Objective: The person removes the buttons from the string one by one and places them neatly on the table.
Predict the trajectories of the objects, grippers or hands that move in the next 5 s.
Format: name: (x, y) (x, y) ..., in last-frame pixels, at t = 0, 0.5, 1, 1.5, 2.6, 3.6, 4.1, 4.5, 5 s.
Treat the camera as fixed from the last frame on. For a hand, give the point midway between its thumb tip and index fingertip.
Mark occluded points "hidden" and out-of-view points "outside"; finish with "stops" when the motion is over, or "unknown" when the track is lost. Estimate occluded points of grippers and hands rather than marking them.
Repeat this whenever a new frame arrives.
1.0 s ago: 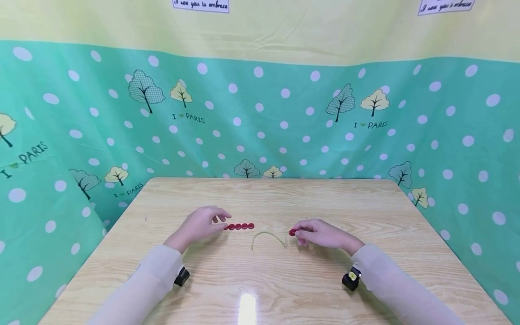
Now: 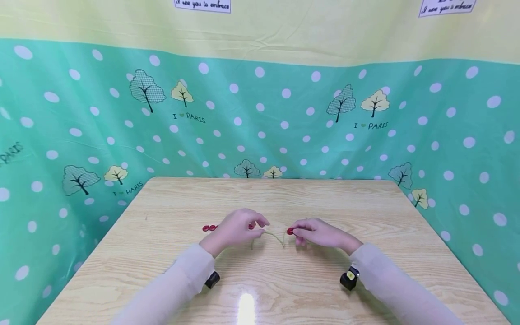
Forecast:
red button: (289, 231) (285, 230) (283, 229) (282, 229) (279, 224) (273, 221) (266, 218) (261, 217) (256, 215)
thin green string: (274, 235) (278, 238) hidden hidden (277, 235) (274, 232) (270, 226) (264, 226) (259, 225)
left hand: (263, 230) (281, 233) (282, 233) (281, 232) (276, 228) (270, 226) (263, 223) (258, 221) (253, 220)

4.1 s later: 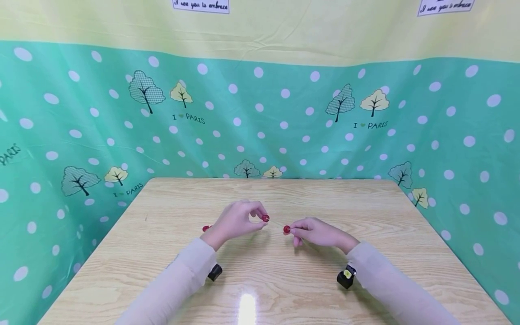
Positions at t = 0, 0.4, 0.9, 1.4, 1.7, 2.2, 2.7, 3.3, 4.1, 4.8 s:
red button: (266, 218) (261, 217) (256, 215) (248, 213) (244, 214) (239, 213) (232, 212) (224, 211) (218, 211) (211, 212)
thin green string: (270, 226) (263, 226) (259, 225) (261, 221) (260, 220) (261, 221) (260, 221) stops
left hand: (263, 223) (258, 221) (253, 220) (244, 217) (240, 218) (236, 217) (230, 216) (222, 215) (215, 215) (208, 216)

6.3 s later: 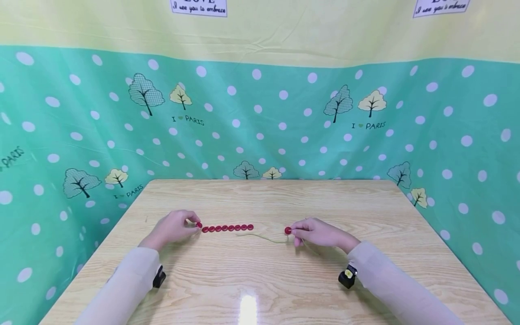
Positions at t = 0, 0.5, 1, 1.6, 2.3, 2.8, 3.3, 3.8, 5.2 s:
red button: (288, 231) (288, 231) (288, 231) (286, 232) (285, 232) (284, 232) (281, 233) (281, 233) (269, 223)
thin green string: (266, 239) (267, 239) (267, 239) (266, 239) (266, 239) (266, 239) (276, 242) (281, 242) (275, 234)
left hand: (195, 229) (194, 234) (195, 233) (202, 227) (230, 228) (251, 237) (273, 236) (281, 237) (269, 228)

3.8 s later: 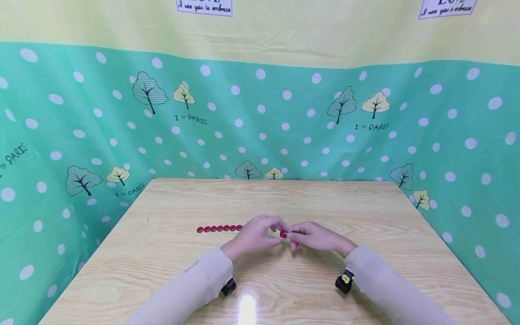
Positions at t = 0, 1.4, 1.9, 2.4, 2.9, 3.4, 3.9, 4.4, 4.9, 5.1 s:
red button: (284, 234) (272, 224) (265, 222) (257, 218) (248, 217) (242, 216) (236, 216) (231, 216) (225, 216) (223, 217)
thin green string: (284, 243) (277, 235) (272, 233) (264, 229) (264, 222) stops
left hand: (283, 237) (271, 228) (264, 226) (256, 223) (247, 222) (240, 220) (236, 221) (229, 221) (224, 221) (222, 220)
right hand: (284, 240) (292, 236) (294, 237) (299, 235) (302, 232) (305, 229) stops

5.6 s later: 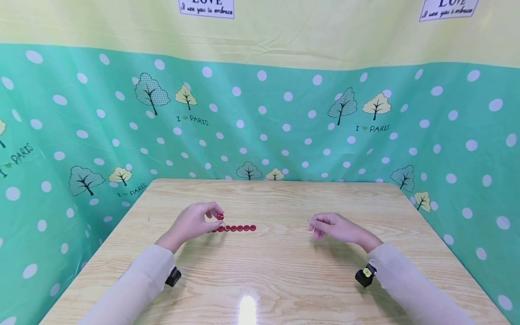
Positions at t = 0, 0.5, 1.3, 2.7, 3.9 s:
red button: (220, 217) (215, 217) (210, 218) (194, 228) hidden
thin green string: (268, 222) (268, 222) (268, 222) (278, 239) (291, 234)
left hand: (218, 221) (214, 222) (207, 223) (192, 232) (194, 224)
right hand: (310, 229) (310, 228) (312, 228) (316, 227) (336, 225)

